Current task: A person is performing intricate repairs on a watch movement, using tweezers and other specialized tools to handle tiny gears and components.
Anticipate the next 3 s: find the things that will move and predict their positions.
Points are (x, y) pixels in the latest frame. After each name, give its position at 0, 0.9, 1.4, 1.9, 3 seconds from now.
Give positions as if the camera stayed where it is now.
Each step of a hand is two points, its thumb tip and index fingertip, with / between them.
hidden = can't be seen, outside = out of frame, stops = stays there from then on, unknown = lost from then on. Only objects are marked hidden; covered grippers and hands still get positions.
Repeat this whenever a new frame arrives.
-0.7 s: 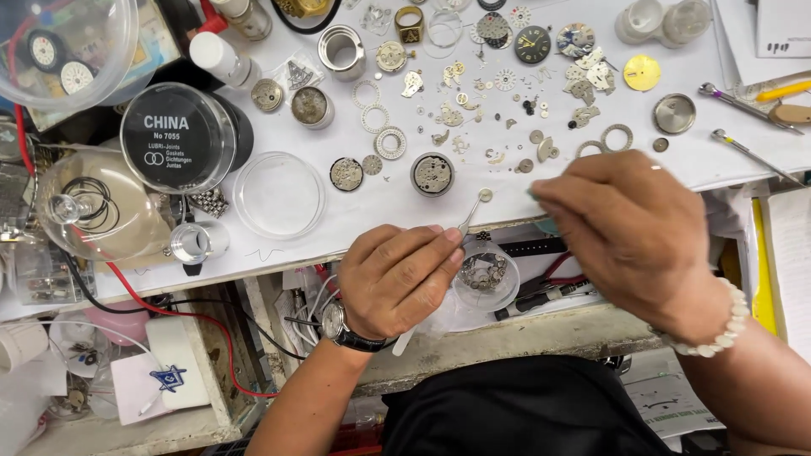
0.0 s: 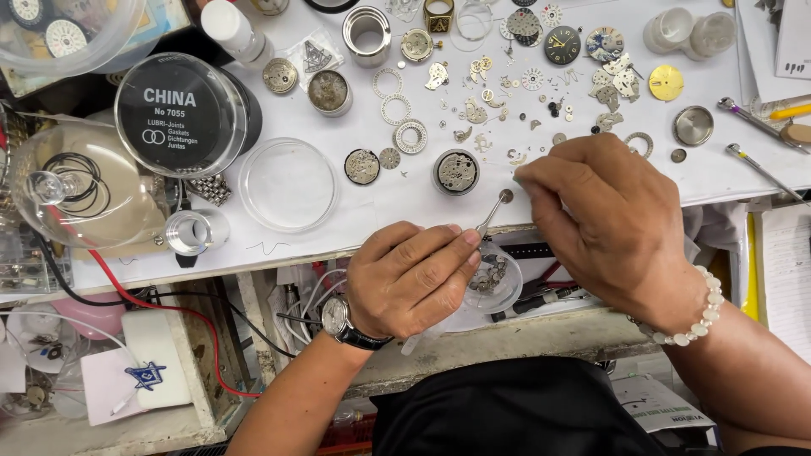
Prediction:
metal tweezers: (460, 266) (450, 285) (440, 275) (427, 277) (454, 271)
left hand: (482, 249)/(466, 265) (486, 253)/(473, 253) (480, 245)/(468, 245) (476, 243)/(463, 242) (476, 241)/(474, 248)
right hand: (519, 187)/(524, 178) (585, 203)/(581, 194) (519, 199)/(522, 192) (510, 210)/(503, 210) (581, 207)/(600, 195)

